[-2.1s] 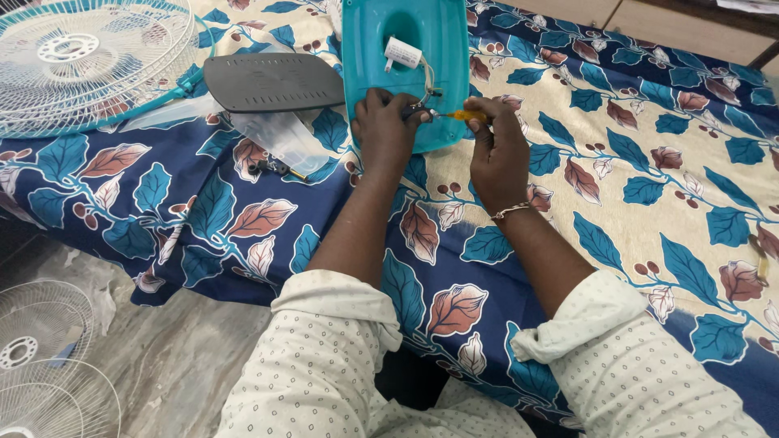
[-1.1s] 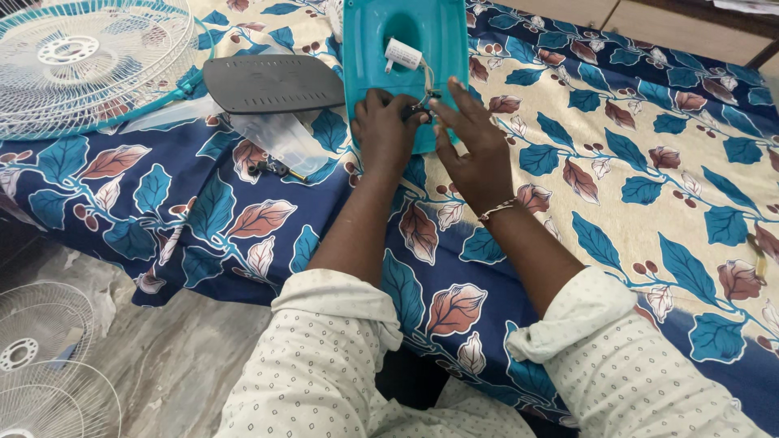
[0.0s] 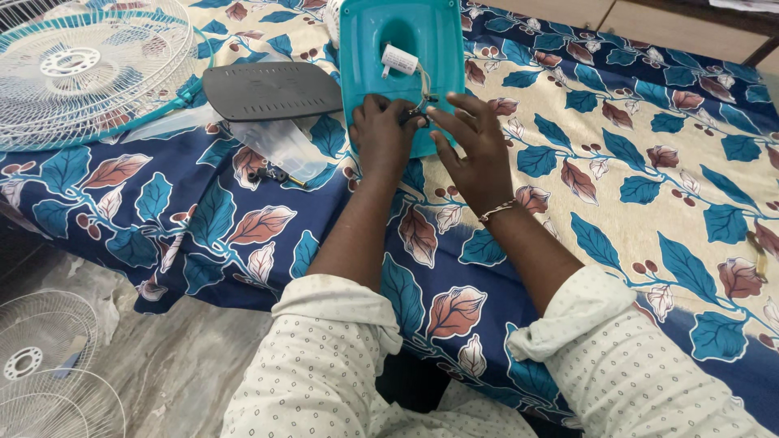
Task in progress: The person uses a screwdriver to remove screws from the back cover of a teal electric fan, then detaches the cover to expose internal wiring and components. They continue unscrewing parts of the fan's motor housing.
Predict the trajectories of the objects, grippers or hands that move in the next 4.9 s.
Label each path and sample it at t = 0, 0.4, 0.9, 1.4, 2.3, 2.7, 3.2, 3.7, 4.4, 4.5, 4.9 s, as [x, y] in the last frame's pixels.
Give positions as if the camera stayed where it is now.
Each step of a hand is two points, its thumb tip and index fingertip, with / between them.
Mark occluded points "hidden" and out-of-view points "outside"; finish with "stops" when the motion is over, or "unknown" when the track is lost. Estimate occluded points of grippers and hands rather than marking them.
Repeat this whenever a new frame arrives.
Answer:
left hand: [424, 125]/[412, 109] [423, 124]/[412, 108] [441, 124]/[445, 107] [440, 122]/[434, 109] [436, 119]/[430, 117] [440, 108]/[425, 119] [454, 123]/[427, 125] [423, 120]/[424, 116] [422, 124]/[408, 118] [400, 139]/[390, 129] [275, 166]/[273, 158]
right hand: [440, 133]/[433, 109] [452, 128]/[440, 97] [477, 137]/[484, 117] [475, 138]/[480, 120] stops

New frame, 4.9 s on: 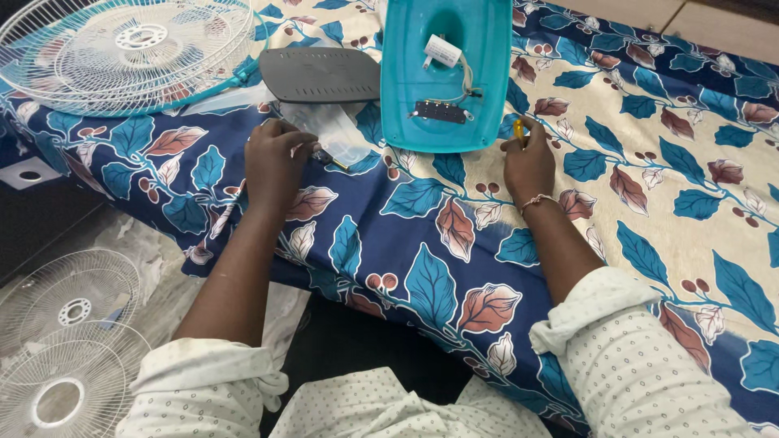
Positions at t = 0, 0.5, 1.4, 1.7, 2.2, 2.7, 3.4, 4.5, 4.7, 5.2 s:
yellow-handled screwdriver: [519, 130] [518, 130] [514, 125] [526, 109] [472, 78] [457, 102] [449, 76] hidden hidden hidden
left hand: [315, 147]/[314, 139] [301, 131]/[296, 128] [428, 71]/[421, 56] [426, 68]/[418, 57] [432, 68]/[425, 59] [430, 70]/[424, 59] [428, 79]/[424, 57] [419, 76]/[428, 67] [424, 80]/[429, 58] [425, 82]/[435, 65]
right hand: [514, 139]/[521, 120] [512, 138]/[520, 119] [507, 137]/[514, 117] [518, 112]/[527, 104] [470, 61]/[500, 66] [457, 106]/[463, 105] [454, 77]/[456, 80] [435, 76]/[445, 60] [449, 49]/[463, 38] [440, 74]/[443, 55]

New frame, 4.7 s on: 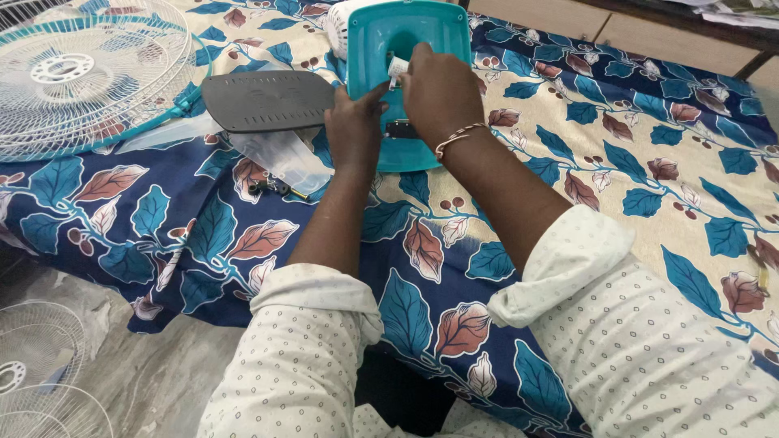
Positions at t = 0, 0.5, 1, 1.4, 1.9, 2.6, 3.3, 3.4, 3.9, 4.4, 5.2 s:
yellow-handled screwdriver: hidden hidden hidden [415, 85] [423, 68] [401, 72] [410, 66] [412, 65] [402, 74] [414, 58] [412, 71]
left hand: [381, 106]/[385, 84] [383, 108]/[391, 91] [387, 108]/[389, 86] [385, 108]/[387, 84] [387, 108]/[389, 84] [386, 109]/[389, 89] [386, 108]/[391, 85] [386, 109]/[392, 84] [386, 110]/[390, 87] [384, 113]/[372, 55] [381, 117]/[391, 86]
right hand: [404, 76]/[417, 66] [397, 101]/[399, 83] [393, 87]/[407, 66] [419, 73]/[441, 53] [399, 72]/[409, 65] [392, 78]/[399, 58] [402, 71]/[399, 51] [401, 74]/[402, 55] [409, 76]/[391, 40] [403, 69]/[407, 18] [412, 72]/[405, 32]

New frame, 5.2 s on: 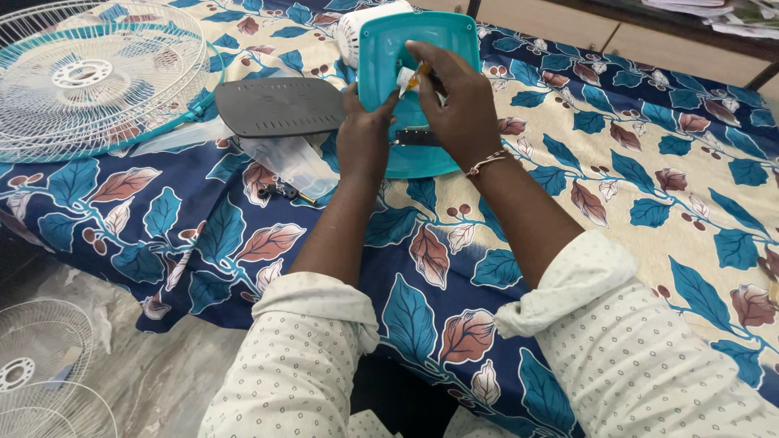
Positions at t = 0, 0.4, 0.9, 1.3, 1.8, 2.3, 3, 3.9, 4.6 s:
yellow-handled screwdriver: [417, 77] [411, 73] [417, 81] [422, 85] [413, 82] [417, 76] [429, 81] [436, 85] [434, 94]
left hand: [387, 121]/[396, 91] [387, 121]/[397, 90] [387, 120]/[397, 91] [386, 120]/[395, 90] [388, 120]/[397, 90] [389, 120]/[396, 88] [408, 112]/[402, 92] [396, 95]/[392, 93] [397, 94]/[392, 97]
right hand: [418, 78]/[411, 38] [416, 81]/[406, 43] [413, 90]/[407, 57] [417, 86]/[415, 53] [416, 82]/[405, 50] [414, 79]/[407, 46] [431, 79]/[431, 53] [433, 87]/[431, 64] [432, 98]/[429, 73]

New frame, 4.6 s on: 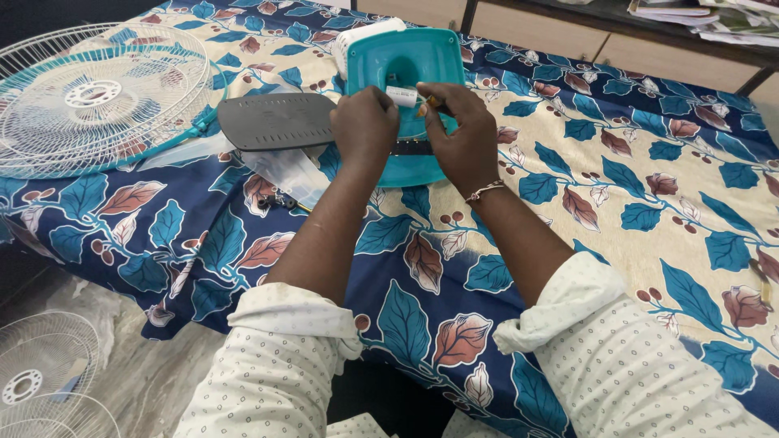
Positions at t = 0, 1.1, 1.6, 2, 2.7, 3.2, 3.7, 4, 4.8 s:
yellow-handled screwdriver: [426, 106] [414, 135] [441, 210] [429, 220] [436, 227] [439, 224] [435, 227] stops
white cylindrical capacitor: [402, 97] [386, 109] [390, 134] [404, 152] [417, 158] [405, 155] [405, 156] [408, 160] [406, 165]
left hand: [392, 106]/[388, 109] [390, 129]/[380, 128] [391, 153]/[383, 150] [407, 176]/[398, 170] [413, 180]/[403, 179] [403, 176]/[398, 173] [406, 181]/[396, 175] [408, 179]/[394, 180] [297, 197]/[295, 192]
right hand: [425, 110]/[421, 87] [422, 140]/[418, 120] [429, 146]/[421, 149] [405, 153]/[400, 170] [415, 162]/[417, 176] [421, 171]/[409, 166] [408, 166]/[404, 175] stops

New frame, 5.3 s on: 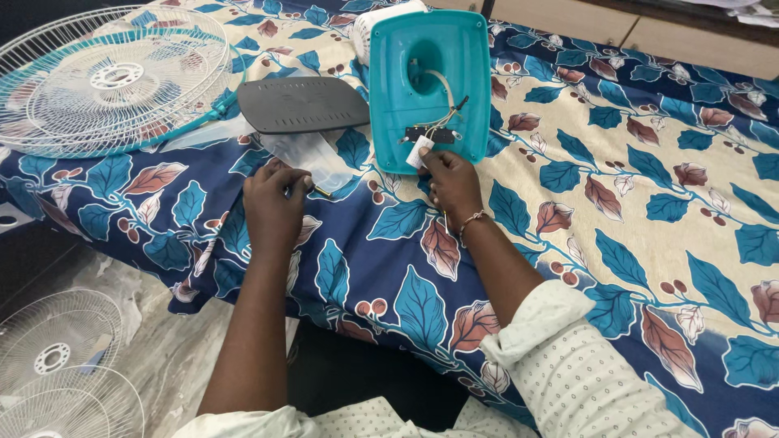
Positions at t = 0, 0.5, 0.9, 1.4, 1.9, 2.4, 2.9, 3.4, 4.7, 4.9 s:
yellow-handled screwdriver: [446, 219] [446, 218] [445, 217] [445, 217] [444, 165] [470, 164] hidden hidden [477, 128] [492, 107]
teal fan body with white motor: [430, 90] [430, 90] [430, 90] [430, 90] [439, 88] [471, 89] [477, 83] [515, 47] [507, 51] [507, 51]
white cylindrical capacitor: [420, 152] [420, 151] [419, 150] [420, 150] [426, 126] [466, 129] [473, 122] [552, 74] hidden hidden
left hand: [308, 181]/[305, 175] [307, 188]/[305, 184] [279, 172]/[278, 171] [362, 123]/[346, 106] [391, 129]/[378, 118] [430, 173]/[427, 118] [425, 188]/[441, 143] [437, 182]/[446, 164] [432, 171]/[442, 160] [428, 166]/[438, 158]
right hand: [424, 150]/[422, 169] [426, 149]/[423, 166] [426, 149]/[423, 163] [427, 151]/[422, 157] [424, 154]/[425, 133] [454, 150]/[468, 146] [435, 148]/[452, 132] [559, 107]/[559, 93] [469, 84]/[473, 82] [495, 63]/[495, 63]

